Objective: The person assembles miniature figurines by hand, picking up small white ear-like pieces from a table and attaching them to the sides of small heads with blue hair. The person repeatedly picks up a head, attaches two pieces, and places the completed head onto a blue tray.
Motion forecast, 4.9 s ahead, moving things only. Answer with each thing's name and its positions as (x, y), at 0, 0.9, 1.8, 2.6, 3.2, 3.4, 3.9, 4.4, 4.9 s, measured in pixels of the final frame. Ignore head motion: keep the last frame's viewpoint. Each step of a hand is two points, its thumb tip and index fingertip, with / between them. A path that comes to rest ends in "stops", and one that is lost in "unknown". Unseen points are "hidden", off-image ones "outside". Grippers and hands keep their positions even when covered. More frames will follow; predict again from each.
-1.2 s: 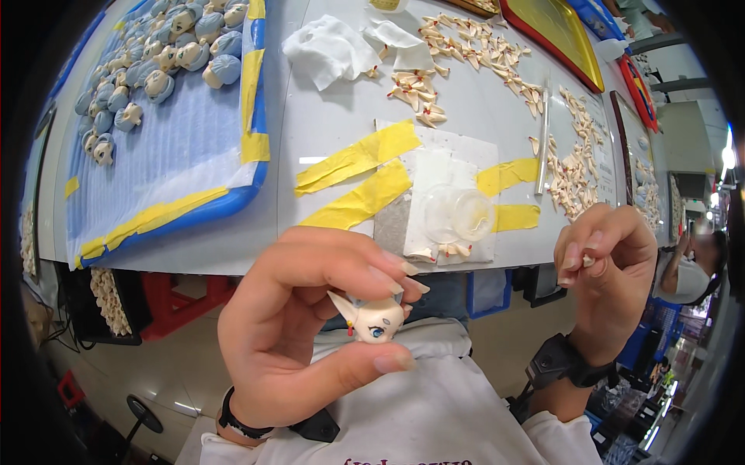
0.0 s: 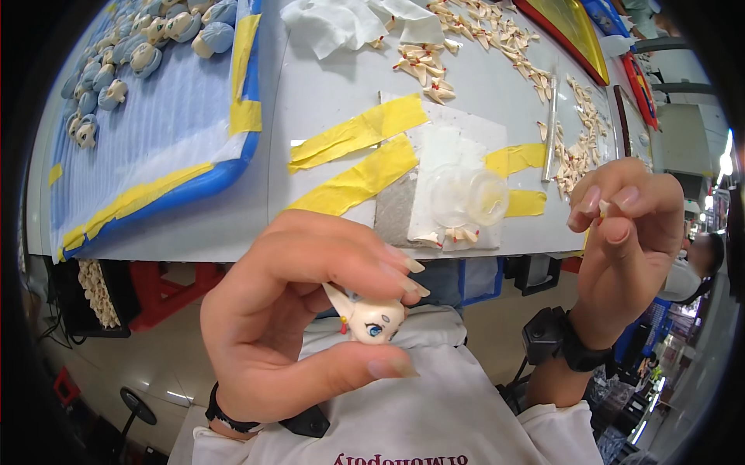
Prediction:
blue-haired figurine head: (375, 319) (396, 325) (437, 338) (647, 219) (640, 216) (648, 221) hidden hidden hidden
white ear piece with red earring: (605, 209) (507, 203) (463, 338) hidden hidden hidden hidden hidden hidden
blue-haired figurine head: (213, 40) (213, 40) (213, 40) (213, 40) (213, 40) (213, 40) outside (76, 94) (452, 325)
left hand: (424, 393)/(368, 278) (427, 388)/(400, 299) (449, 395)/(421, 296) (356, 320)/(304, 261) (129, 111)/(144, 62) (176, 120)/(199, 61) (199, 80)/(210, 17) (164, 194)/(119, 136) (346, 345)/(281, 225)
right hand: (622, 241)/(618, 200) (532, 215)/(545, 203) (483, 331)/(497, 338) (637, 230)/(641, 201) (643, 224)/(647, 208) (632, 210)/(635, 186) (613, 183)/(614, 179) (600, 189)/(604, 177) (628, 182)/(628, 166)

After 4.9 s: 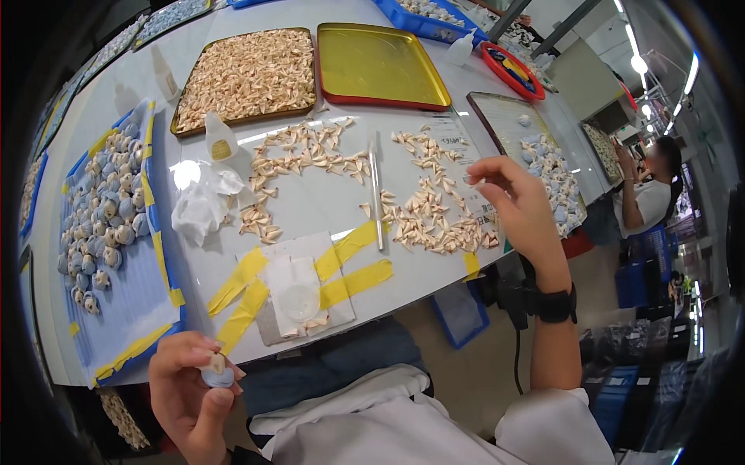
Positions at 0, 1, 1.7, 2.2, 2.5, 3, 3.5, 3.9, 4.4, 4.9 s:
blue-haired figurine head: (218, 371) (258, 371) (244, 372) (268, 388) (265, 376) (261, 368) (283, 385) (302, 393) (246, 371) (247, 373)
white ear piece with red earring: hidden (403, 288) (381, 277) (366, 269) (323, 292) (305, 296) (304, 395) (303, 391) (250, 376) (251, 376)
left hand: (226, 392)/(200, 349) (260, 386)/(244, 336) (257, 390)/(242, 345) (289, 409)/(265, 374) (280, 399)/(258, 360) (269, 389)/(255, 333) (308, 424)/(275, 365) (318, 409)/(285, 372) (291, 394)/(237, 353) (278, 390)/(240, 351)
right hand: (487, 186)/(480, 174) (410, 289)/(395, 275) (397, 300)/(400, 285) (374, 268)/(371, 253) (343, 284)/(325, 273) (320, 294)/(301, 288) (303, 394)/(312, 378) (314, 374)/(301, 380) (299, 216)/(283, 212) (302, 212)/(290, 207)

